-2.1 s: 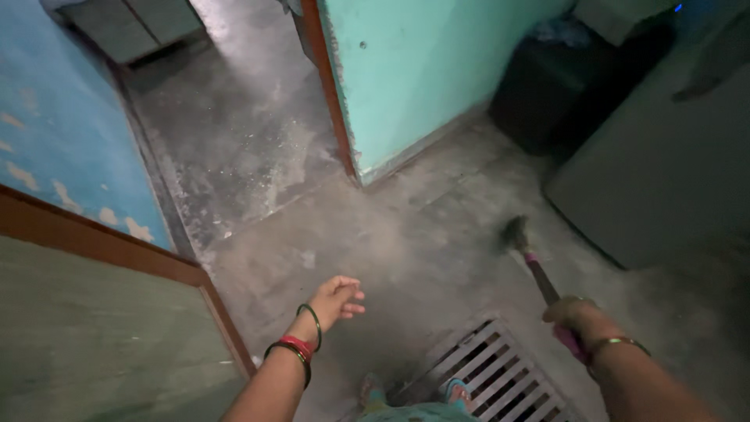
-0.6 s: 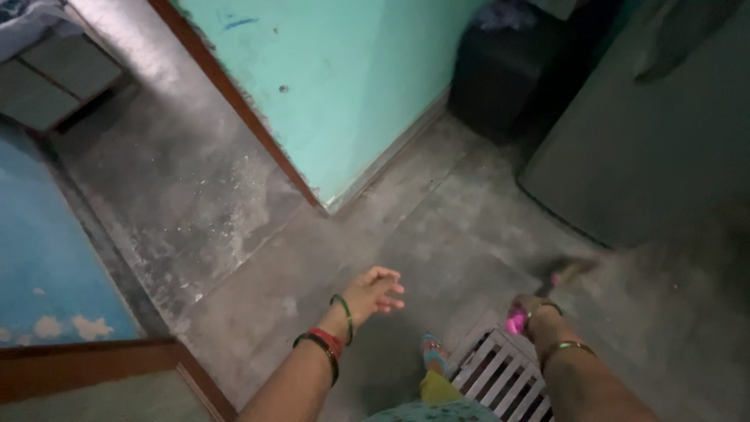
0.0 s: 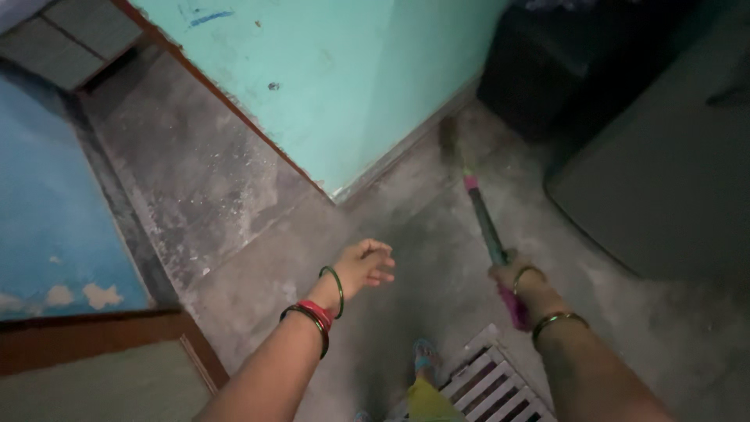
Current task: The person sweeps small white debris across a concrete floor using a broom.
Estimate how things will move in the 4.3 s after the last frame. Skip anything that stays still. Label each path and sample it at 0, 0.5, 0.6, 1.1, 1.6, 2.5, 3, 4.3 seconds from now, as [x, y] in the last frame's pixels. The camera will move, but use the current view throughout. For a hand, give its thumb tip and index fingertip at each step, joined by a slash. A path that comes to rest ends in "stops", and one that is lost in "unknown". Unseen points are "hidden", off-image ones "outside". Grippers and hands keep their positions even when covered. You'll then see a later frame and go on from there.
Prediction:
grass broom with black and pink handle: [483, 218] [499, 196] [474, 200] [381, 289] [356, 299] [314, 334] [291, 343] [293, 307]
left hand: [383, 252]/[388, 250] [347, 277]/[350, 277] [338, 284]/[343, 285] [320, 326]/[327, 324] [241, 371]/[254, 365] [209, 398]/[224, 389] [225, 403]/[238, 393] [219, 378]/[231, 371]
right hand: [492, 271]/[503, 254] [504, 231]/[506, 225] [488, 245]/[493, 227] [410, 342]/[414, 316] [374, 354]/[386, 335] [323, 373]/[333, 360] [279, 375]/[282, 380] [342, 290]/[333, 281]

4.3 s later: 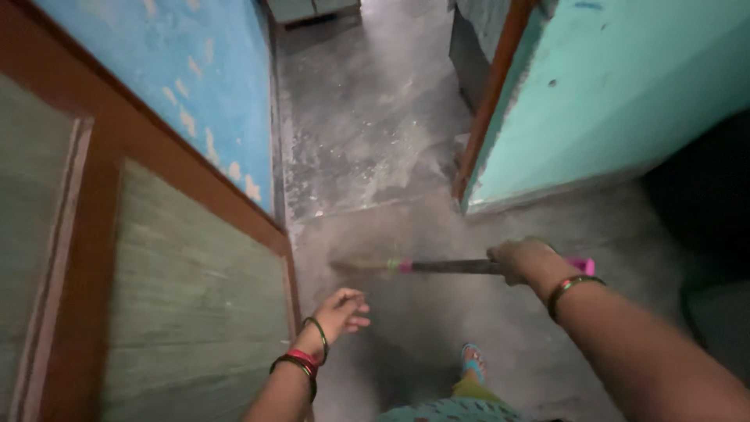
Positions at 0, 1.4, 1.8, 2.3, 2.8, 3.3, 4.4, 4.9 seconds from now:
grass broom with black and pink handle: [448, 267] [496, 252] [462, 188] [393, 223] [357, 191] [364, 173] [370, 116] [354, 109]
left hand: [358, 295]/[361, 294] [391, 258]/[391, 257] [363, 252]/[364, 252] [297, 227]/[301, 229] [271, 226]/[277, 227] [267, 224]/[274, 226] [292, 157]/[296, 159] [275, 132]/[280, 137]
right hand: [510, 275]/[498, 263] [551, 230]/[545, 221] [515, 190]/[513, 183] [443, 201]/[433, 192] [398, 196]/[397, 189] [401, 170]/[399, 167] [405, 102]/[402, 100] [385, 90]/[387, 92]

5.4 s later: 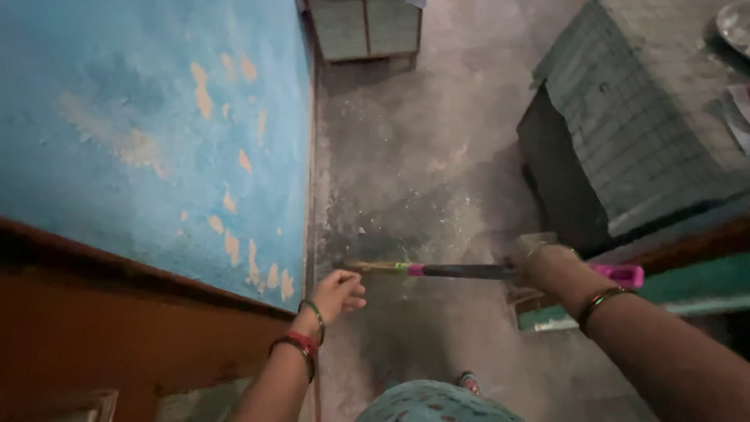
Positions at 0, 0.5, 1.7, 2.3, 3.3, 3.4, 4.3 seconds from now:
grass broom with black and pink handle: [459, 271] [516, 267] [569, 278] [424, 262] [548, 248] [561, 245] [428, 267]
left hand: [354, 279]/[358, 279] [369, 274]/[372, 274] [397, 285]/[398, 285] [358, 288]/[359, 286] [415, 281]/[415, 281] [422, 282]/[420, 281] [366, 303]/[367, 299]
right hand: [515, 278]/[518, 273] [577, 277]/[569, 262] [613, 285]/[620, 267] [485, 265]/[459, 248] [597, 245]/[579, 229] [607, 237]/[596, 221] [478, 265]/[459, 256]

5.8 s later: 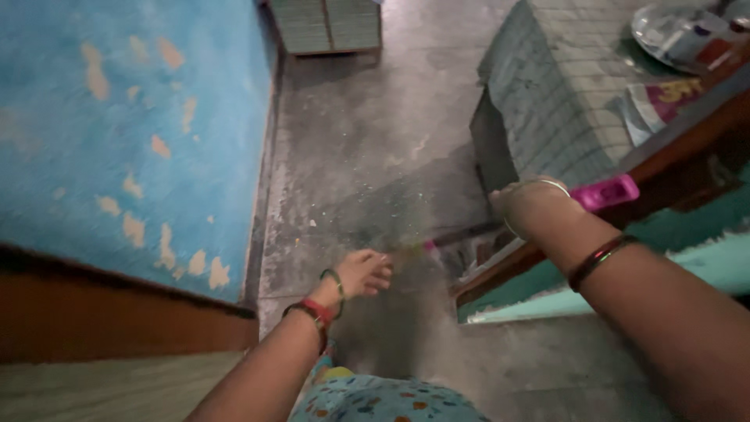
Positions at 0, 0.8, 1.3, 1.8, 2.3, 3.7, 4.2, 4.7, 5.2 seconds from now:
grass broom with black and pink handle: [469, 232] [365, 184] [341, 220] [349, 203] [337, 200] [314, 196] [297, 195] [291, 215] [303, 197]
left hand: [383, 256]/[385, 262] [341, 207]/[341, 207] [303, 212]/[327, 211] [312, 201]/[327, 197] [304, 192]/[317, 193] [279, 191]/[295, 189] [268, 182]/[279, 182] [267, 198]/[277, 202] [269, 184]/[280, 188]
right hand: [508, 209]/[496, 200] [328, 235]/[336, 227] [368, 270]/[378, 270] [379, 285]/[385, 285] [384, 288]/[390, 290] [386, 297]/[393, 297] [388, 298]/[395, 301] [388, 294]/[394, 297] [388, 300]/[394, 303]

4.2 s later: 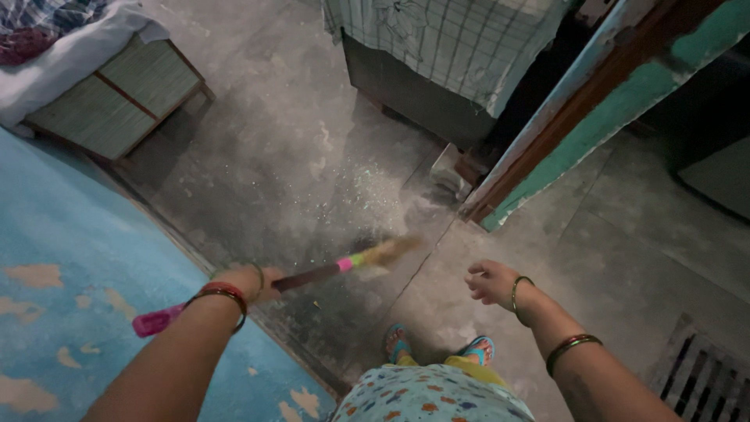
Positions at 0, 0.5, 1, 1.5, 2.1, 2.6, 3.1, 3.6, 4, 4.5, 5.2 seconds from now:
grass broom with black and pink handle: [309, 277] [325, 299] [322, 274] [300, 285] [309, 292] [265, 242] [369, 256] [345, 248] [389, 252] [399, 270] [369, 253]
left hand: [275, 294]/[280, 283] [291, 308]/[298, 301] [283, 296]/[292, 288] [261, 305]/[268, 300] [274, 302]/[283, 292] [214, 258]/[225, 243] [342, 275]/[344, 262] [314, 293]/[325, 262] [367, 291]/[376, 267] [372, 316]/[380, 287] [346, 298]/[350, 269]
right hand: [469, 278]/[470, 273] [465, 275]/[465, 271] [467, 278]/[468, 275] [457, 267]/[458, 264] [464, 271]/[464, 266] [465, 274]/[466, 270] [463, 278]/[467, 276] [461, 272]/[463, 269] [470, 276]/[470, 274] [467, 282]/[468, 279] [468, 285]/[469, 281]

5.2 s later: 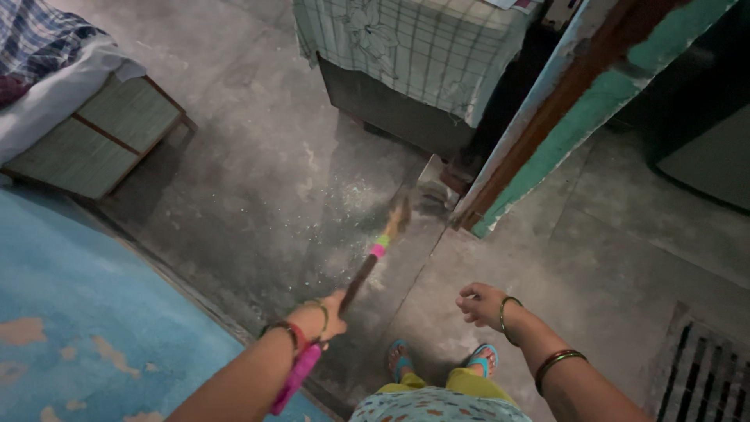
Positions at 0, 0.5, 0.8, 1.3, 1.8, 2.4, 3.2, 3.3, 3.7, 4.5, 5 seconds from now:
grass broom with black and pink handle: [361, 277] [344, 264] [346, 255] [356, 227] [386, 222] [371, 227] [365, 214] [350, 222] [355, 225] [371, 224] [406, 253]
left hand: [341, 324]/[343, 294] [339, 306]/[337, 291] [342, 285]/[347, 280] [371, 254]/[363, 244] [360, 253]/[360, 250] [348, 259]/[341, 254] [372, 259]/[374, 260] [367, 255]/[373, 257] [358, 268]/[367, 273] [351, 273]/[358, 275] [358, 277]/[365, 281]
right hand: [461, 301]/[462, 297] [431, 294]/[428, 288] [339, 284]/[340, 292] [364, 255]/[349, 288] [373, 249]/[369, 262] [395, 266]/[401, 271] [398, 261]/[402, 256] [387, 269]/[387, 263] [373, 260]/[375, 263] [388, 260]/[391, 265] [402, 284]/[402, 294]

